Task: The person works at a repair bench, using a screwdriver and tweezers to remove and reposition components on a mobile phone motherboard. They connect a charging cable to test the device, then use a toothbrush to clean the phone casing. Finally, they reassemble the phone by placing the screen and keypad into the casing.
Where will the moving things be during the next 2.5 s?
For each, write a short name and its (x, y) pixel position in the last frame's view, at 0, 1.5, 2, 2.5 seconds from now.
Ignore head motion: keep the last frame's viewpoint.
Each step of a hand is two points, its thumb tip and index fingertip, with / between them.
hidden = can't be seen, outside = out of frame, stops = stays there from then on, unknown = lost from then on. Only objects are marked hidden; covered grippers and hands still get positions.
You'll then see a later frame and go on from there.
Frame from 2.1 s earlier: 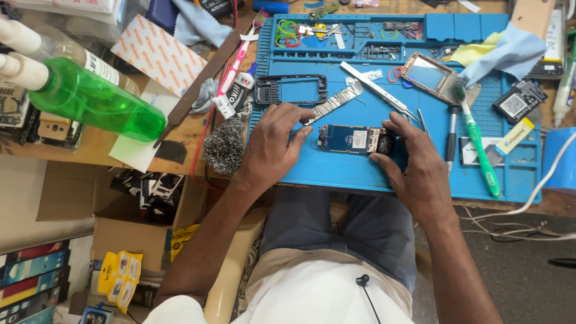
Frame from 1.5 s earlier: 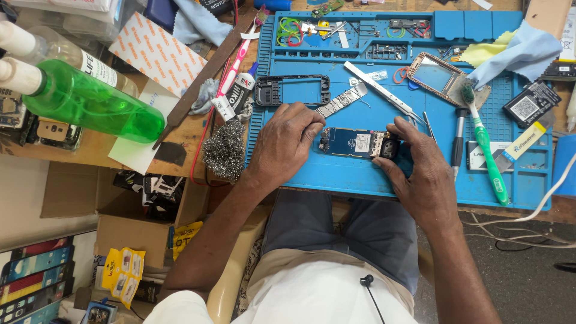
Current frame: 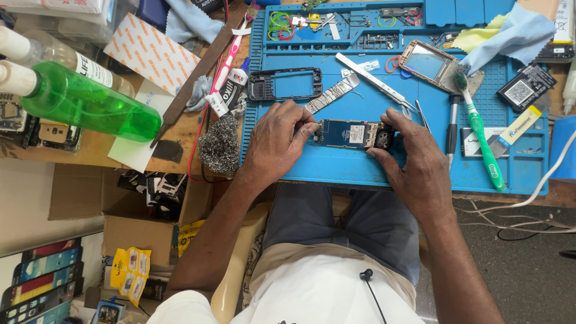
light blue cleaning cloth: (511, 38) (511, 38) (511, 38) (524, 31)
left hand: (316, 125)/(310, 124) (324, 153)/(317, 117) stops
right hand: (370, 154)/(391, 111) (378, 163)/(390, 125) (431, 128)/(434, 111) (439, 89)/(452, 51)

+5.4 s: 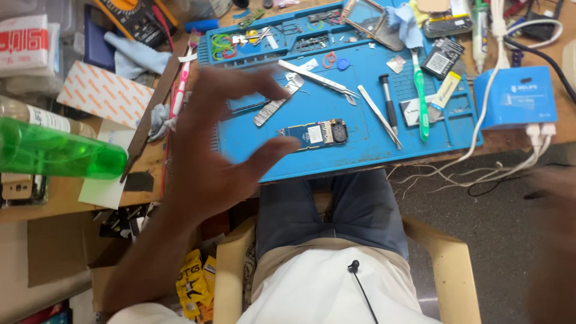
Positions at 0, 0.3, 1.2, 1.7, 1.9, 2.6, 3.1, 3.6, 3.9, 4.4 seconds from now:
blue phone motherboard with screen: (312, 135) (311, 136) (357, 128) (382, 121) (383, 115) (393, 111) (393, 109) (396, 110) (365, 104) (298, 121)
black phone casing frame: (245, 102) (245, 102) (245, 102) (242, 77) (269, 94) (307, 128) (317, 133) (300, 138) stops
left hand: (297, 147)/(273, 72) (300, 152)/(297, 110) (287, 123)/(281, 101) (240, 106)/(231, 61) (278, 116)/(266, 79) (302, 113)/(312, 105) (322, 146)/(320, 133) (340, 154)/(338, 144) (305, 153)/(290, 111) (279, 147)/(274, 103)
right hand: (458, 138)/(516, 96) (378, 165)/(399, 136) (361, 144)/(357, 128) (403, 126)/(381, 112) (410, 121)/(382, 108) (419, 122)/(393, 105) (416, 121)/(394, 101) (413, 130)/(399, 101) (365, 138)/(369, 96) (323, 142)/(312, 85)

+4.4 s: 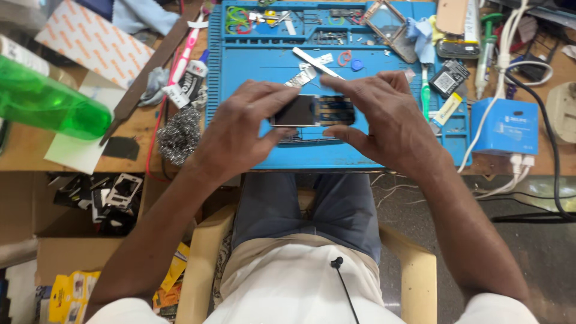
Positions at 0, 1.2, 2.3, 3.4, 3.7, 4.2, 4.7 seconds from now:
blue phone motherboard with screen: (313, 111) (233, 76) (229, 79) stops
black phone casing frame: (301, 135) (301, 135) (321, 145) (313, 140) stops
light blue cleaning cloth: (421, 39) (421, 39) (410, 88) (419, 100) (429, 85) stops
green and white toothbrush: (425, 92) (431, 92) (420, 148) (451, 68) (410, 104) stops
silver curved tweezers: (318, 65) (318, 65) (318, 65) (318, 65) (329, 73) (415, 113) (378, 155)
left hand: (287, 135)/(292, 88) (241, 116)/(229, 73) (313, 163)/(327, 126) (310, 160)/(317, 120) (309, 160)/(320, 122) (312, 159)/(321, 124) (313, 155)/(322, 124)
right hand: (333, 137)/(335, 77) (410, 120)/(412, 108) (427, 175)/(425, 147) (434, 104)/(459, 71) (361, 91)/(358, 78) (389, 126)/(412, 97) (349, 141)/(355, 128)

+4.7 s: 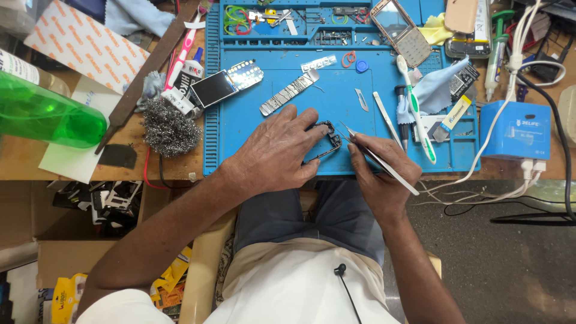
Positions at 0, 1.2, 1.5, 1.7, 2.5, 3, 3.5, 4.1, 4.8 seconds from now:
silver curved tweezers: (383, 163) (378, 167) (378, 162) (377, 162) (372, 160) (398, 183) (389, 182) (383, 186) (384, 184)
right hand: (352, 147)/(358, 134) (350, 147)/(354, 133) (349, 146)/(354, 132) (348, 145)/(352, 131) (344, 143)/(350, 130) (366, 162)/(369, 155) (358, 163)/(364, 152) stops

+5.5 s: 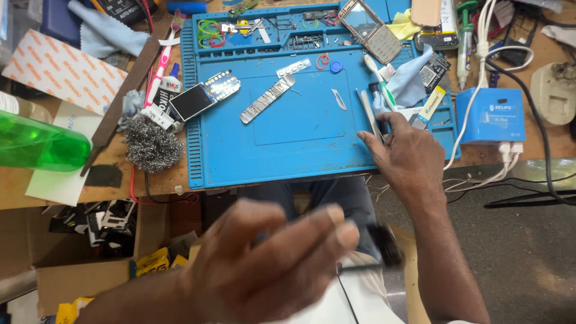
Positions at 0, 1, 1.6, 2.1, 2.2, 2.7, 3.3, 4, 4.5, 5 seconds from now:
black phone casing frame: (362, 248) (310, 158) (309, 160) (302, 206) (299, 153) (304, 141) stops
green and white toothbrush: (385, 91) (385, 91) (385, 91) (385, 91) (385, 91) (409, 88) (364, 162) (357, 164) (346, 165) (347, 148)
left hand: (333, 240)/(349, 206) (301, 180)/(309, 133) (301, 182)/(309, 137) (301, 222)/(309, 175) (298, 180)/(302, 130) (298, 163)/(298, 125) (301, 165)/(302, 126) (303, 175)/(303, 128) (302, 174)/(303, 128) (301, 169)/(303, 127)
right hand: (367, 133)/(382, 120) (343, 151)/(342, 139) (340, 156)/(338, 144) (430, 114)/(432, 99) (431, 98)/(431, 84) (410, 108)/(413, 82) (369, 192)/(359, 161) (352, 197)/(344, 168) (351, 198)/(343, 169) (362, 169)/(355, 143)

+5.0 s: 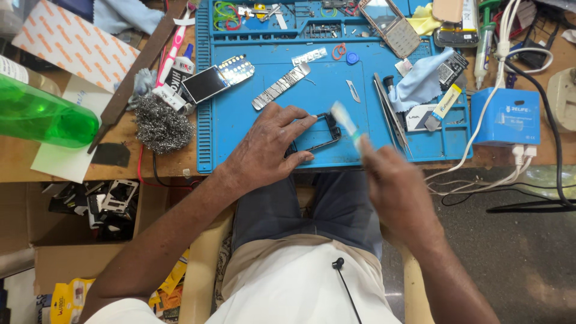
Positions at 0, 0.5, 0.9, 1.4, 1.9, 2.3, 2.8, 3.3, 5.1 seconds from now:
blue phone motherboard with screen: (219, 80) (219, 80) (219, 80) (219, 80) (219, 80) (219, 80) (219, 80) (216, 78) (295, 125)
black phone casing frame: (312, 135) (313, 133) (299, 136) (299, 137) (381, 93) (383, 90) (312, 198) (181, 185) (288, 131)
green and white toothbrush: (358, 141) (369, 134) (351, 140) (301, 154) (392, 111) (466, 81) (442, 105) stops
left hand: (310, 160)/(315, 117) (310, 160)/(315, 116) (284, 168)/(278, 116) (281, 165)/(271, 114) (280, 160)/(271, 114) (367, 136)/(359, 86) (299, 206)/(305, 160) (175, 232)/(145, 180) outside
right hand: (371, 164)/(366, 137) (377, 160)/(371, 134) (356, 165)/(351, 139) (337, 175)/(324, 142) (396, 140)/(395, 116) (463, 109)/(473, 80) (433, 138)/(478, 94) (235, 93)/(195, 48) unknown

